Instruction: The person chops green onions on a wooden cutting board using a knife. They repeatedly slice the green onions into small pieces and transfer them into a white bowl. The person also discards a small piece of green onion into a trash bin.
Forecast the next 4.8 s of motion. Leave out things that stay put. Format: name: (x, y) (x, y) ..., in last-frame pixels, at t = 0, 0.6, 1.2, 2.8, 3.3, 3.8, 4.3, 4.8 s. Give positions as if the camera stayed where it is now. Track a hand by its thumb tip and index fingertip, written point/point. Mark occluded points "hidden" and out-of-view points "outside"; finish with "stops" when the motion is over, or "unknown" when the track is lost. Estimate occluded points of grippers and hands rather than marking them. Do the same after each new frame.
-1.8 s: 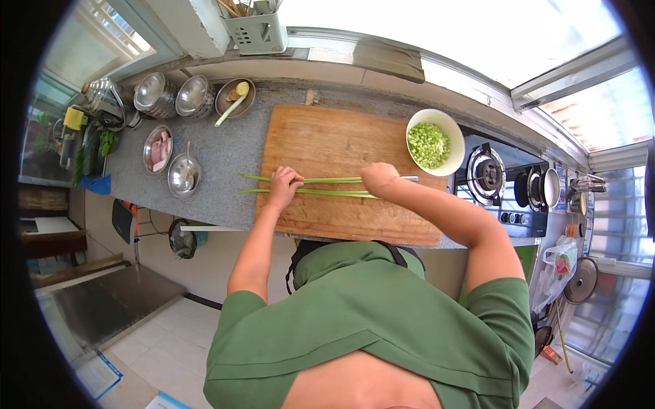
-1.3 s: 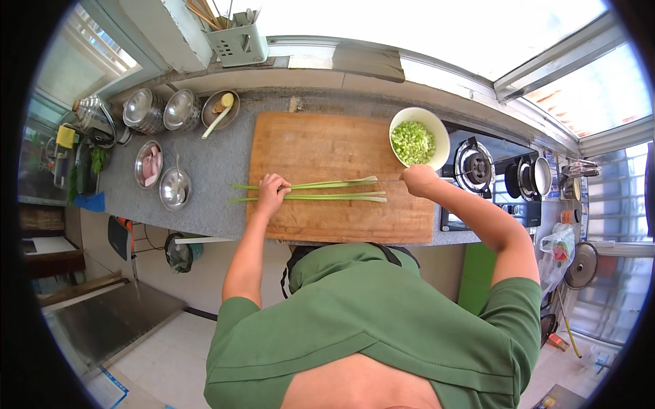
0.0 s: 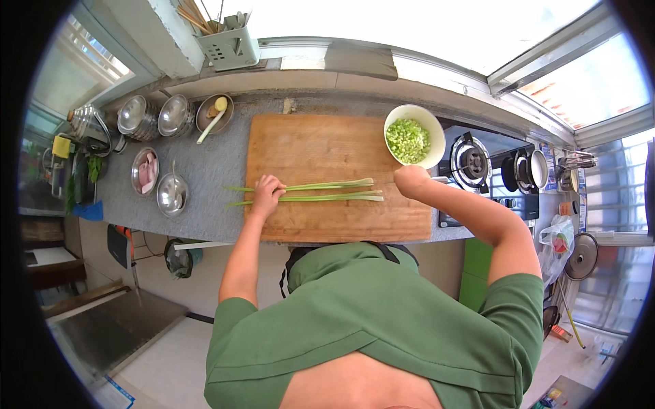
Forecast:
steel cleaver: (370, 183) (407, 183) (363, 189) (314, 196) (313, 190) (387, 197) (373, 180) (348, 178)
bunch of green onion stalks: (307, 192) (307, 191) (307, 195) (314, 198) (314, 195) (334, 181) (333, 186) (312, 197)
left hand: (284, 190)/(282, 188) (282, 191)/(281, 189) (295, 200)/(294, 193) (297, 207)/(297, 200) (292, 205)/(291, 198) (338, 167)/(337, 159) (348, 193)/(348, 175) (334, 200)/(330, 184)
right hand: (403, 183)/(404, 183) (439, 194)/(434, 193) (371, 224)/(372, 224) (328, 228)/(328, 217) (329, 221)/(326, 215) (390, 228)/(389, 221) (382, 209)/(381, 198) (366, 208)/(363, 195)

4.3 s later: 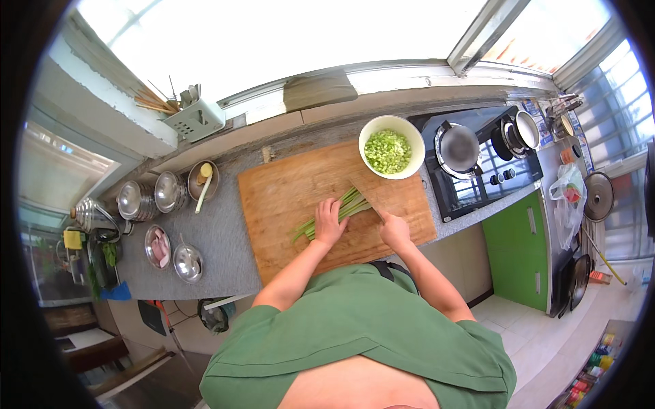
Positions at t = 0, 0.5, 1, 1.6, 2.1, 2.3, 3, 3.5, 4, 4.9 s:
steel cleaver: (366, 198) (342, 204) (338, 201) (337, 206) (333, 206) (331, 204) (334, 205) (336, 207) (328, 200) (336, 212)
bunch of green onion stalks: (331, 216) (314, 232) (312, 233) stops
left hand: (347, 218)/(341, 202) (336, 228)/(326, 216) (336, 219)/(332, 210) (336, 217)/(335, 206) (337, 218)/(333, 203) (337, 218)/(334, 204) (337, 217)/(333, 206) (336, 216)/(333, 209) stops
right hand: (383, 224)/(379, 213) (367, 228)/(361, 215) (366, 222)/(360, 210) (363, 225)/(357, 214) (363, 223)/(357, 218) (358, 222)/(355, 219) (362, 226)/(356, 221) (358, 226)/(352, 217) stops

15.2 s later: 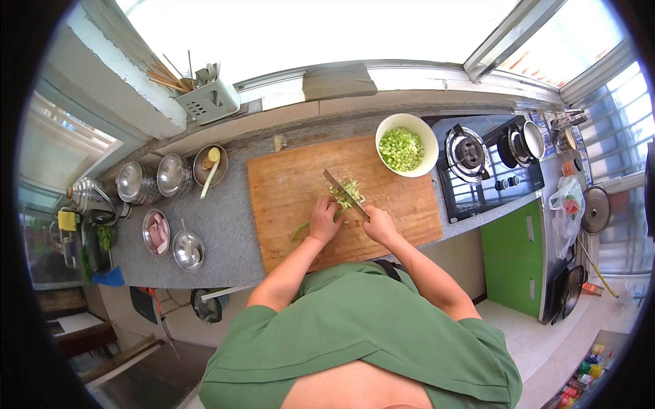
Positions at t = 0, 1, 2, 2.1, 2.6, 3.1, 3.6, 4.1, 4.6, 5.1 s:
steel cleaver: (346, 194) (332, 198) stops

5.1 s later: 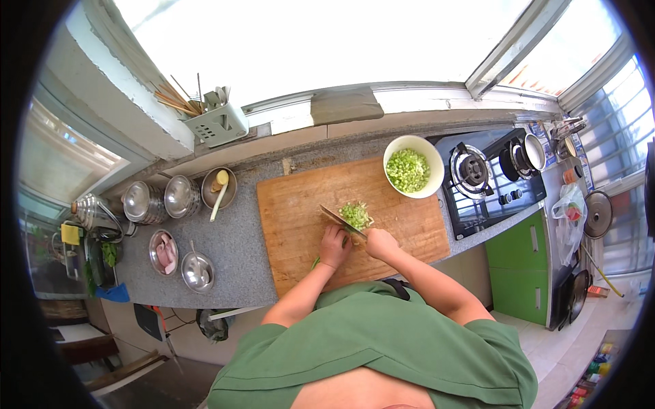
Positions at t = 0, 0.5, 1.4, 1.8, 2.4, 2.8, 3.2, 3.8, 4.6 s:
steel cleaver: (343, 222) (343, 224) (340, 222) (344, 225) (356, 214) (346, 224) (343, 223) stops

